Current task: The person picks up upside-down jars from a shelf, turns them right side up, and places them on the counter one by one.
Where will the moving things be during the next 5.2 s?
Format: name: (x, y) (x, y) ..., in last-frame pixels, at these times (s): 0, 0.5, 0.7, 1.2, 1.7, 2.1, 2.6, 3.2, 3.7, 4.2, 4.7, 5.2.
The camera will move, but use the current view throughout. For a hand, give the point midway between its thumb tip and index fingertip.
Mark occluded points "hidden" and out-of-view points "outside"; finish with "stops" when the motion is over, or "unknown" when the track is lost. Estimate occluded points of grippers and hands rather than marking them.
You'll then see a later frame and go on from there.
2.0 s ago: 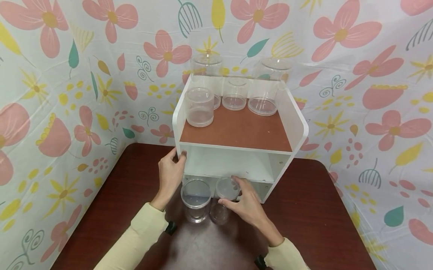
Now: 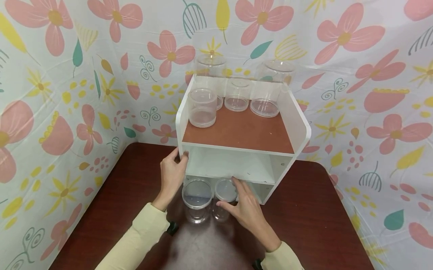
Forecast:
tall clear plastic jar: (271, 89) (271, 89) (271, 89) (271, 89) (271, 89) (271, 89) (271, 89) (269, 88) (269, 88) (273, 88) (275, 92) (277, 100)
right hand: (232, 190) (237, 188) (244, 186) (270, 167) (291, 116) (289, 86) (284, 73) (286, 67) (287, 68) (291, 65) (292, 71) (299, 80)

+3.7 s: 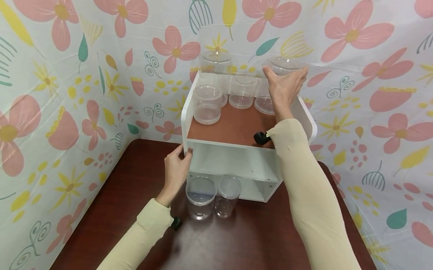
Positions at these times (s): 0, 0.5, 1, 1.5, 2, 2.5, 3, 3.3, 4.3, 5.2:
tall clear plastic jar: (275, 86) (279, 85) (281, 90) (284, 98) (291, 116) (298, 138) (303, 160) (305, 166) (281, 180) (269, 185)
right hand: (293, 65) (298, 63) (300, 69) (307, 78) (315, 99) (324, 120) (329, 145) (330, 150) (306, 167) (295, 173)

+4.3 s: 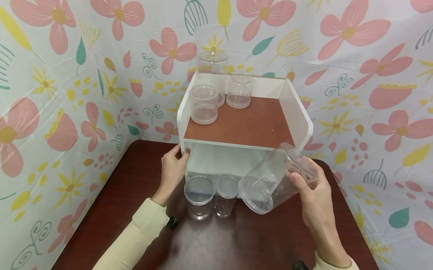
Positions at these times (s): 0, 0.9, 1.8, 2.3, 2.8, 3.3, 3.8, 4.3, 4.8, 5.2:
tall clear plastic jar: (277, 179) (266, 184) (257, 187) (253, 186) (249, 184) (245, 183) (238, 180) (231, 176) (218, 176) (205, 174)
left hand: (195, 148) (192, 146) (222, 179) (230, 193) (233, 196) (231, 191) (222, 184) (211, 174) (200, 170) (192, 167)
right hand: (302, 166) (291, 172) (284, 174) (281, 175) (280, 174) (275, 174) (284, 171) (305, 162) (297, 157) (295, 158)

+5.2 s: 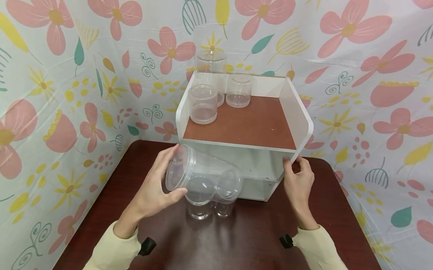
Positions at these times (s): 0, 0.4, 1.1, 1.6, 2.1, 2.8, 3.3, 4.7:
tall clear plastic jar: (204, 175) (193, 174) (175, 171) (161, 168) (157, 167) (162, 176) (168, 185) (174, 193)
left hand: (191, 167) (181, 165) (164, 161) (158, 159) (155, 158) (164, 166) (171, 176) (177, 187)

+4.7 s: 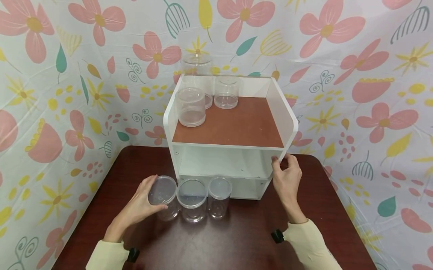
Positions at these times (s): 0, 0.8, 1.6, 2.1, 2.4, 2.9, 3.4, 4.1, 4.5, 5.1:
left hand: (169, 191) (169, 191) (165, 180) (165, 173) (164, 169) (162, 144) (171, 102) (193, 84) (198, 89) (200, 95)

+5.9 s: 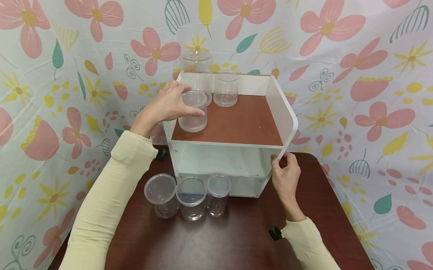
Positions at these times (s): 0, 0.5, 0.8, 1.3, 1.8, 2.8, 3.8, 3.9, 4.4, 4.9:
short frosted plastic jar: (194, 111) (198, 110) (202, 114) (209, 123) (211, 138) (215, 168) (218, 175) (219, 176) (223, 179) (226, 181)
left hand: (204, 101) (207, 101) (211, 105) (217, 113) (217, 127) (218, 158) (219, 166) (220, 167) (224, 169) (228, 172)
right hand: (282, 155) (282, 155) (282, 154) (282, 154) (282, 154) (281, 155) (273, 171) (269, 174) (250, 186) (242, 188)

